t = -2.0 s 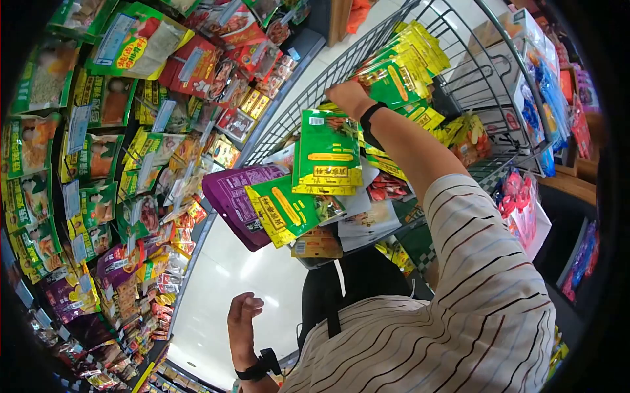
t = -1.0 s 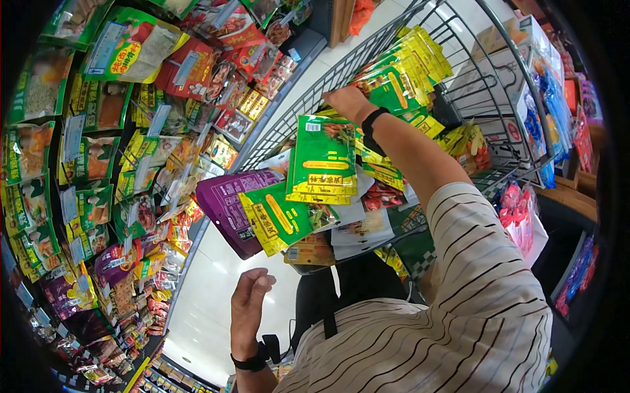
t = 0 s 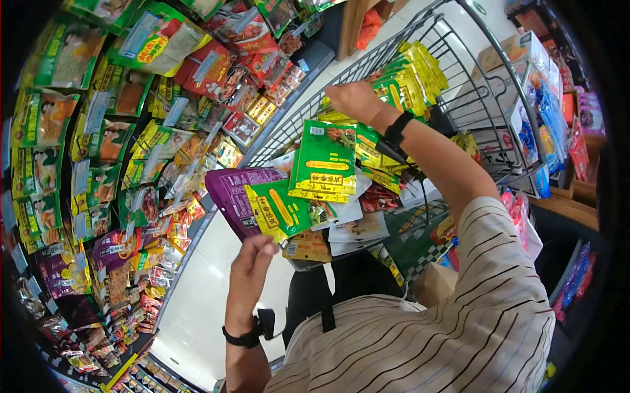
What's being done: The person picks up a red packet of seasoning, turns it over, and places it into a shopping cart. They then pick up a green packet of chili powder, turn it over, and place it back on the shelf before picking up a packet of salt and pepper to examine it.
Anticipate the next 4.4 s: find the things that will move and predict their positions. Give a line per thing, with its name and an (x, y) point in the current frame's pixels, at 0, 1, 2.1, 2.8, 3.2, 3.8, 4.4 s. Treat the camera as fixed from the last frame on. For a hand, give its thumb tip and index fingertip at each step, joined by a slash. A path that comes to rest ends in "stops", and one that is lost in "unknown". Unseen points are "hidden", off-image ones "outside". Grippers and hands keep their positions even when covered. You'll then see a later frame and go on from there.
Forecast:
green and yellow pepper-salt packet: (335, 111) (235, 274) (184, 275) (173, 287) (170, 290) (180, 286) (215, 295)
left hand: (269, 248)/(270, 242) (225, 271)/(234, 251) (175, 286)/(180, 270) (168, 299)/(173, 283) (170, 297)/(172, 285) (176, 293)/(180, 283) (209, 300)/(213, 291)
right hand: (333, 98)/(335, 95) (189, 234)/(193, 213) (200, 279)/(202, 274) (183, 293)/(181, 284) (174, 297)/(176, 288) (184, 290)/(185, 284) (221, 299)/(220, 293)

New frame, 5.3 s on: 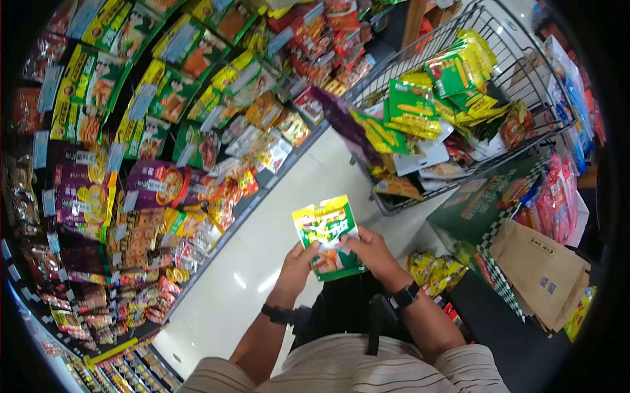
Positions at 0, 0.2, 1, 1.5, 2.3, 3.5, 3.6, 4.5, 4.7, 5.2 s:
green and yellow pepper-salt packet: (329, 238) (323, 241) (269, 255) (249, 287) (197, 258) (114, 175) (109, 178) (100, 147) (98, 141) (88, 143)
left hand: (316, 244)/(323, 237) (310, 245)/(318, 239) (258, 258)/(268, 245) (236, 292)/(240, 270) (180, 265)/(189, 253) (116, 183)/(122, 169) (109, 185)/(116, 171) (94, 158)/(102, 143) (90, 150)/(97, 137) (85, 149)/(92, 135)
right hand: (346, 238)/(339, 236) (338, 239)/(332, 238) (288, 251)/(280, 246) (273, 281)/(263, 267) (233, 250)/(227, 241) (129, 165)/(131, 165) (126, 167)/(128, 167) (119, 129)/(123, 133) (119, 118)/(123, 123) (57, 74)/(71, 61)

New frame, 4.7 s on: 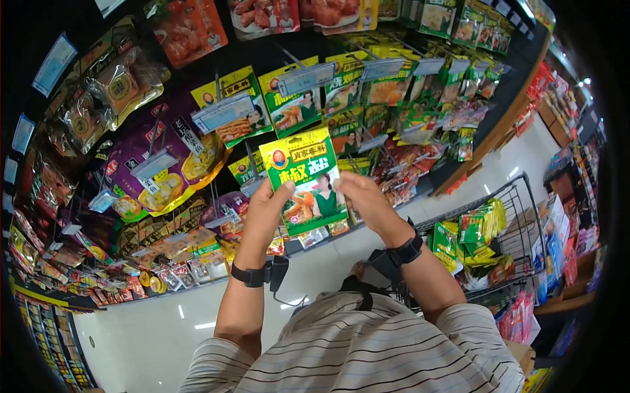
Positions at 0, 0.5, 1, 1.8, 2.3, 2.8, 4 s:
green and yellow pepper-salt packet: (304, 181) (299, 175) (294, 173) (315, 141) (314, 118) (307, 114) (290, 92)
left hand: (290, 182)/(293, 171) (286, 175)/(289, 164) (276, 175)/(281, 165) (296, 146)/(301, 132) (299, 120)/(303, 112) (290, 113)/(292, 107) (272, 236)/(267, 223)
right hand: (338, 182)/(326, 183) (344, 96)/(336, 86) (334, 84)/(322, 83) (348, 56)/(331, 56) (349, 54)/(329, 54) (352, 58)/(331, 56) (298, 97)/(299, 97)

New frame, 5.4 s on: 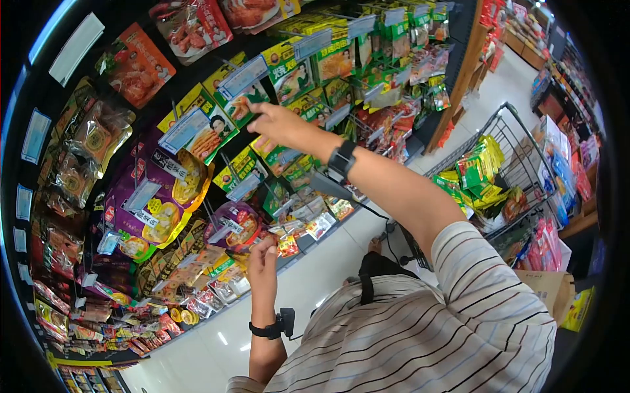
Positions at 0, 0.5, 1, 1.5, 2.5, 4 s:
left hand: (273, 249)/(272, 243) (338, 240)/(337, 236) (428, 237)/(421, 233) (468, 241)/(461, 240) (448, 237)/(438, 232) (457, 231)/(450, 229)
right hand: (254, 127)/(253, 111) (360, 199)/(351, 202) (458, 219)/(447, 221) (490, 221)/(482, 224) (467, 225)/(461, 228) (470, 226)/(464, 231)

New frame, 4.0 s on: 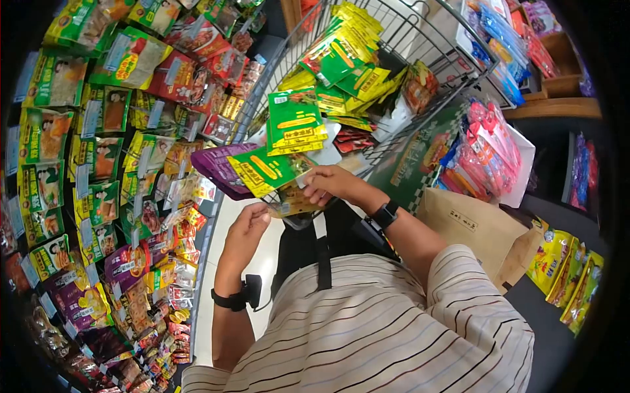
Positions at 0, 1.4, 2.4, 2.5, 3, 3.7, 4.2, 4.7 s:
green and yellow pepper-salt packet: hidden hidden hidden hidden (283, 80) (213, 156) (217, 194) (218, 201)
left hand: (268, 216)/(265, 207) (239, 209)/(245, 198) (223, 196)/(228, 187) (223, 196)/(228, 186) (223, 193)/(227, 183) (212, 167)/(225, 152) (211, 209)/(221, 189) (208, 233)/(214, 219)
right hand: (309, 180)/(306, 185) (277, 108)/(278, 107) (286, 71)/(287, 79) (287, 72)/(289, 79) (288, 61)/(288, 65) (259, 114)/(253, 118) (254, 188)/(251, 186) (255, 196)/(256, 197)

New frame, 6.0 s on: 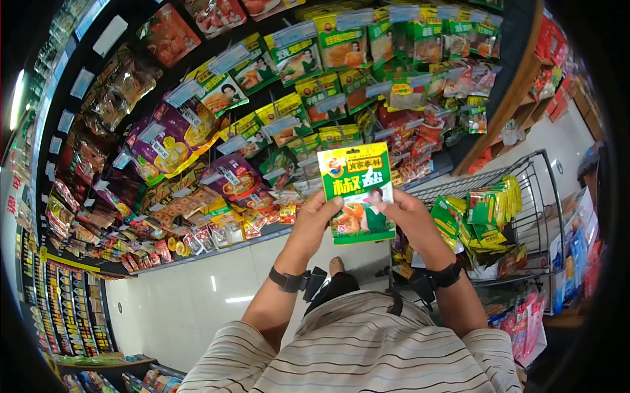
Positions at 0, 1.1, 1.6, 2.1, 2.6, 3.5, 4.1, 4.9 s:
green and yellow pepper-salt packet: (357, 194) (234, 107) (232, 105) (239, 117) (212, 144) (211, 147) (216, 146) (219, 145)
left hand: (341, 198)/(346, 188) (224, 110)/(230, 102) (222, 108)/(226, 99) (223, 111)/(234, 109) (221, 131)/(236, 130) (222, 134)/(232, 143) (224, 133)/(238, 141) (227, 131)/(243, 139)
right hand: (380, 204)/(371, 198) (247, 79)/(254, 76) (233, 68)/(240, 61) (231, 62)/(238, 60) (237, 60)/(238, 57) (242, 64)/(242, 60) (236, 64)/(237, 62) (236, 64)/(237, 61)

